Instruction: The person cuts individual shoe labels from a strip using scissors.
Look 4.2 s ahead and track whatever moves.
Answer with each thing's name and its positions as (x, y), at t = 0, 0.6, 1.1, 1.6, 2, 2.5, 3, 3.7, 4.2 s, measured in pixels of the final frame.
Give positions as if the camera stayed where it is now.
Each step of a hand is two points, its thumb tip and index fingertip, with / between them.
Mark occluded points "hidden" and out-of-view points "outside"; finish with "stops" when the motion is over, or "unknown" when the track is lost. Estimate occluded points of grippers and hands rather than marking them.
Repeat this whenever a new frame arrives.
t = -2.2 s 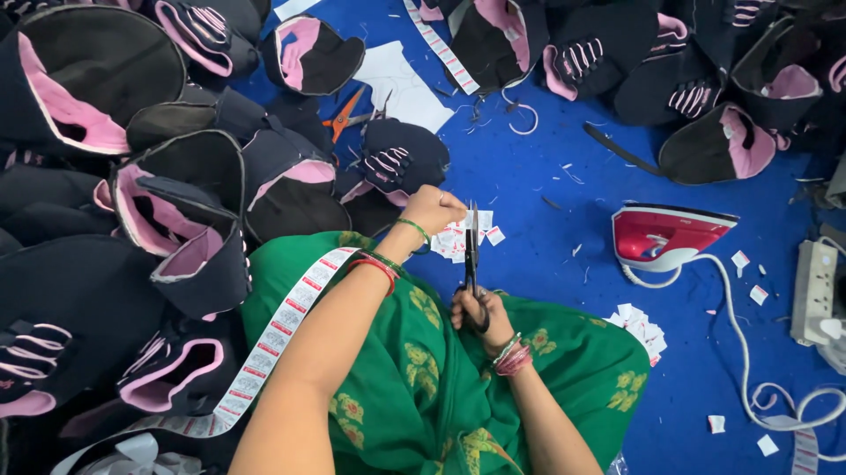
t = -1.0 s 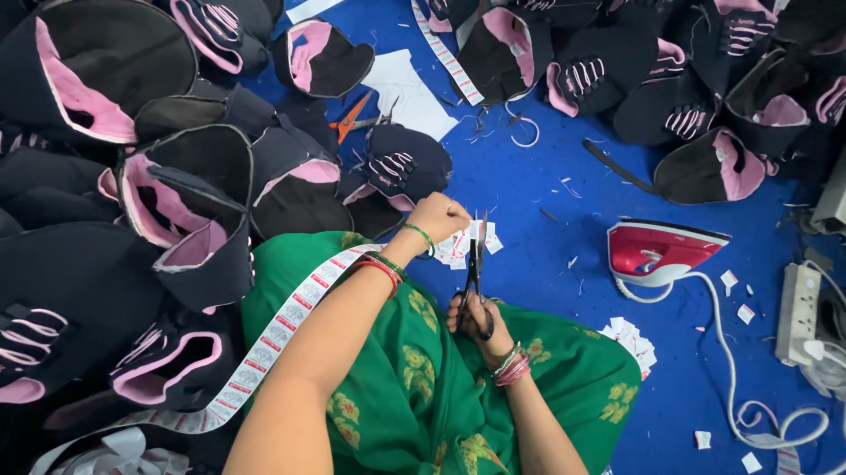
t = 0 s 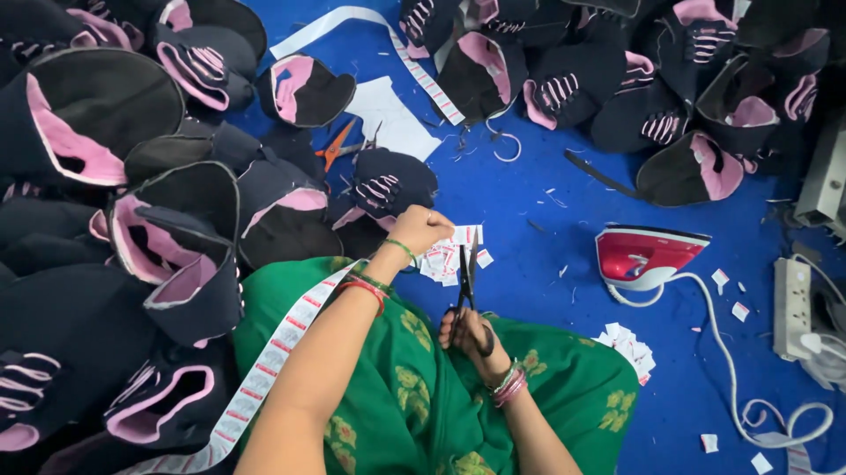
black-handled scissors: (467, 288) (479, 283) (470, 282) (459, 288) (519, 281) (466, 290) (478, 286) (477, 290) (462, 288)
left hand: (451, 230)/(450, 228) (457, 261)/(458, 259) (441, 226)/(444, 224) (443, 236)/(446, 235) (462, 286)/(459, 281) (453, 234)/(455, 231) (458, 258)/(457, 254) (455, 228)/(455, 226) (459, 236)/(456, 233)
right hand: (472, 309)/(447, 319) (466, 305)/(459, 314) (483, 300)/(451, 311) (451, 317)/(446, 325) (493, 295)/(487, 299) (466, 311)/(445, 319) (464, 313)/(459, 321) (486, 311)/(454, 319) (454, 317)/(449, 326)

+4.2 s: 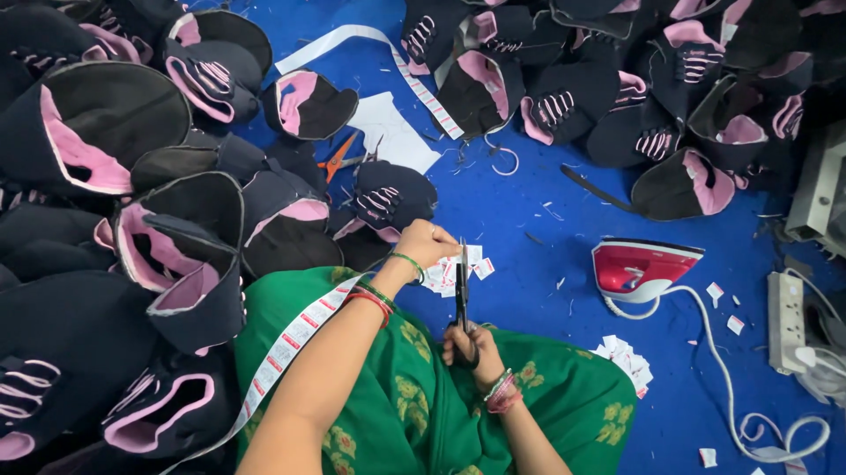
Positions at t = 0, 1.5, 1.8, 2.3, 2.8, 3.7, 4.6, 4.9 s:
black-handled scissors: (461, 301) (503, 292) (484, 297) (463, 297) (499, 291) (526, 287) (479, 299) (532, 296)
left hand: (458, 249)/(455, 246) (466, 305)/(464, 299) (455, 250)/(453, 245) (451, 255)/(449, 251) (458, 260)/(457, 257) (475, 304)/(471, 301) (466, 269)/(461, 262) (469, 308)/(465, 300)
right hand: (454, 329)/(448, 338) (476, 311)/(475, 317) (491, 312)/(461, 322) (452, 325)/(451, 335) (501, 308)/(475, 316) (495, 308)/(493, 312) (467, 321)/(458, 331) (503, 311)/(497, 319)

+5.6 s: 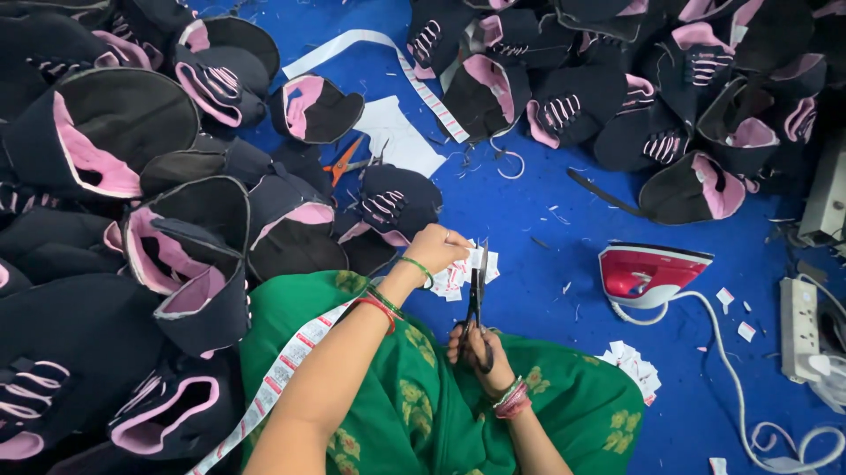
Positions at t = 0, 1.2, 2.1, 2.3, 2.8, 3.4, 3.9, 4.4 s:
black-handled scissors: (475, 305) (470, 300) (495, 298) (475, 303) (474, 300) (474, 300) (500, 296) (480, 299)
left hand: (467, 252)/(467, 248) (461, 242)/(462, 242) (467, 245)/(464, 241) (470, 247)/(466, 245) (469, 251)/(468, 247) (468, 249)/(467, 246) (474, 292)/(473, 289) (460, 233)/(458, 232)
right hand: (474, 327)/(455, 333) (466, 321)/(449, 330) (507, 317)/(473, 325) (479, 325)/(454, 331) (462, 328)/(460, 337) (470, 323)/(453, 331) (484, 316)/(474, 321) (486, 318)/(459, 327)

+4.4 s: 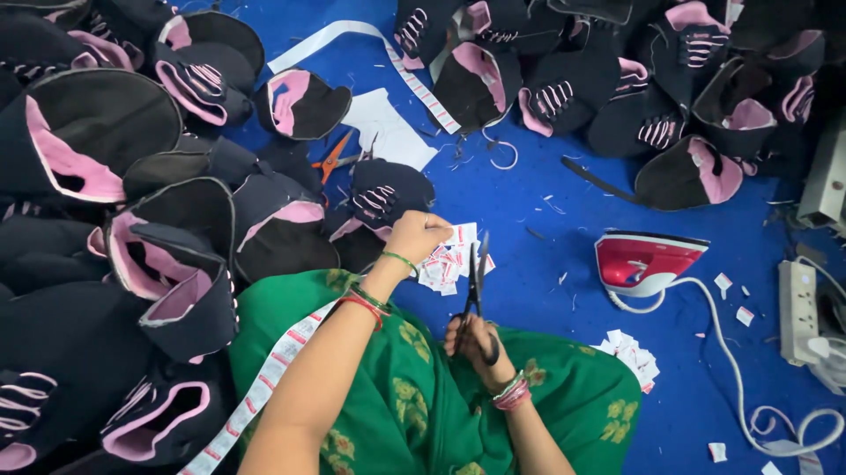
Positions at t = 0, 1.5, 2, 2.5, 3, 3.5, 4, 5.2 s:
black-handled scissors: (473, 297) (473, 306) (472, 305) (496, 293) (481, 304) (470, 304) (504, 294) (512, 286)
long white label strip with red print: (270, 372) (277, 382) (274, 380) (274, 378) (272, 385) (272, 384) (272, 380) (293, 358)
left hand: (449, 232)/(448, 231) (466, 248)/(464, 244) (464, 245)/(464, 242) (470, 286)/(467, 283) (452, 238)/(452, 235) (459, 250)/(459, 245) (470, 305)/(470, 298) (474, 306)/(474, 304)
right hand: (480, 316)/(454, 325) (473, 329)/(453, 336) (466, 327)/(454, 336) (478, 317)/(471, 322) (491, 320)/(462, 331) (461, 331)/(452, 340) (483, 314)/(476, 322) (490, 306)/(483, 311)

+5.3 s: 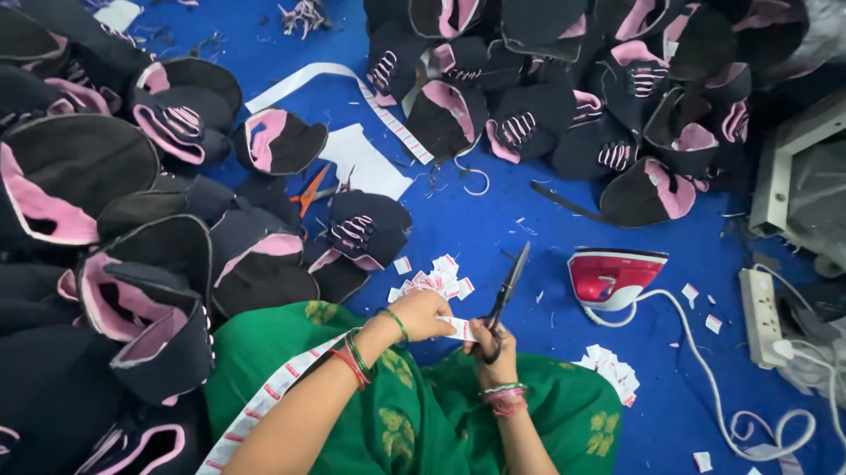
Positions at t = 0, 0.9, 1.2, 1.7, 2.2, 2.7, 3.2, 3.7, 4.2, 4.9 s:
black-handled scissors: (502, 300) (446, 317) (461, 312) (468, 314) (450, 322) (509, 302) (452, 329) (451, 325) (459, 314) (449, 318)
long white label strip with red print: (272, 391) (246, 410) (248, 413) (248, 413) (247, 414) (255, 415) (249, 415) (246, 415) (274, 373) (250, 402)
left hand: (451, 331)/(448, 330) (434, 264)/(435, 259) (442, 287)/(442, 282) (433, 259)/(429, 257) (441, 273)/(437, 269) (453, 324)/(452, 320) (438, 271)/(438, 268) (438, 275)/(438, 269) (451, 283)/(449, 282) (439, 273)/(439, 270)
right hand: (475, 323)/(470, 326) (441, 344)/(428, 349) (450, 337)/(442, 345) (478, 334)/(450, 343) (443, 352)/(435, 360) (482, 321)/(479, 326) (452, 350)/(434, 357) (440, 353)/(441, 364) (453, 335)/(444, 344) (439, 347)/(430, 354)

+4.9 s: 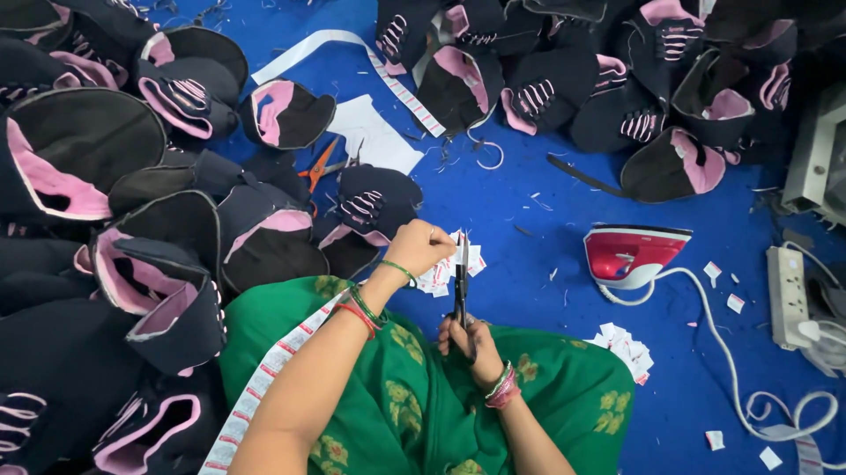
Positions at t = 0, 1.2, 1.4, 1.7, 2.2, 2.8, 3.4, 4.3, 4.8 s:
black-handled scissors: (461, 294) (543, 268) (509, 281) (530, 286) (464, 299) (465, 297) (503, 285) (500, 283) (460, 301)
long white label strip with red print: (263, 375) (265, 239) (324, 283) (295, 274) (243, 272) (242, 272) (248, 269) (261, 259) (256, 265)
left hand: (452, 248)/(452, 245) (110, 218)/(110, 202) (330, 227)/(346, 188) (482, 291)/(480, 287) (451, 236)/(451, 231) (452, 243)/(450, 238) (450, 244)/(449, 242) (465, 288)/(465, 287) (448, 246)/(445, 241)
right hand: (451, 323)/(442, 329) (515, 296)/(514, 301) (486, 310)/(485, 313) (499, 309)/(493, 315) (470, 320)/(445, 328) (455, 326)/(452, 335) (511, 304)/(479, 313) (482, 304)/(476, 308) (473, 319)/(445, 331)

